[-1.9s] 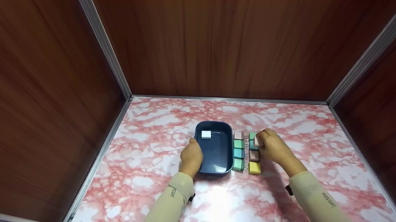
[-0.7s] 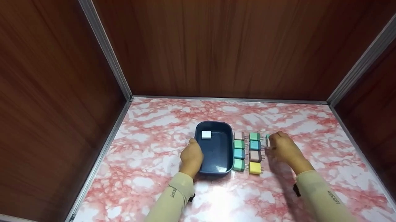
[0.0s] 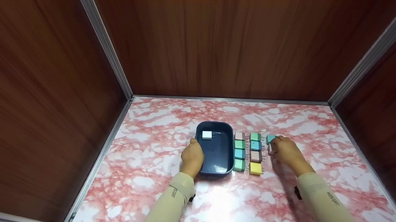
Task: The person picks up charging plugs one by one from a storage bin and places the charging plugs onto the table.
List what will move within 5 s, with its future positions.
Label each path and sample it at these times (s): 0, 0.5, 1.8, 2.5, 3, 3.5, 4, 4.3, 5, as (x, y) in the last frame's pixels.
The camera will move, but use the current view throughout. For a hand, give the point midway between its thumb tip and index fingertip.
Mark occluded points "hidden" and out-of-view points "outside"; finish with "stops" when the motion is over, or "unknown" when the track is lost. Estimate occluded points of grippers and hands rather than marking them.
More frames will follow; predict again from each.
right hand: (273, 147) (274, 148) (261, 136) (240, 133) (227, 134) (222, 136) (219, 138) (217, 137) (211, 137)

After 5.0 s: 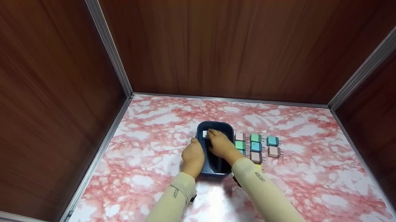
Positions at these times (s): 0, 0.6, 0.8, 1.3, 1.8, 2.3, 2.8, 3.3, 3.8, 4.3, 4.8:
white charging plug: (206, 134) (206, 136) (204, 139) (205, 141) (206, 141) (210, 144) (215, 145) (221, 144) (228, 146) (235, 147) (244, 149)
right hand: (211, 137) (213, 138) (212, 138) (212, 138) (214, 138) (218, 142) (222, 143) (227, 143) (233, 145) (240, 145) (248, 147)

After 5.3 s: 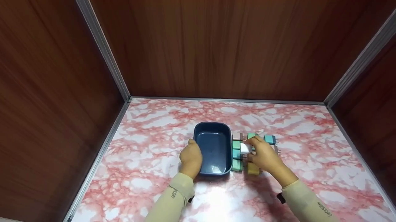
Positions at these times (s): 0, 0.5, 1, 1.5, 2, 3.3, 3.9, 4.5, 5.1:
white charging plug: (246, 149) (252, 152) (260, 156) (267, 158) (271, 159) stops
right hand: (250, 147) (256, 150) (263, 153) (268, 156) (273, 157) (275, 157) (276, 157) (276, 155) (273, 155)

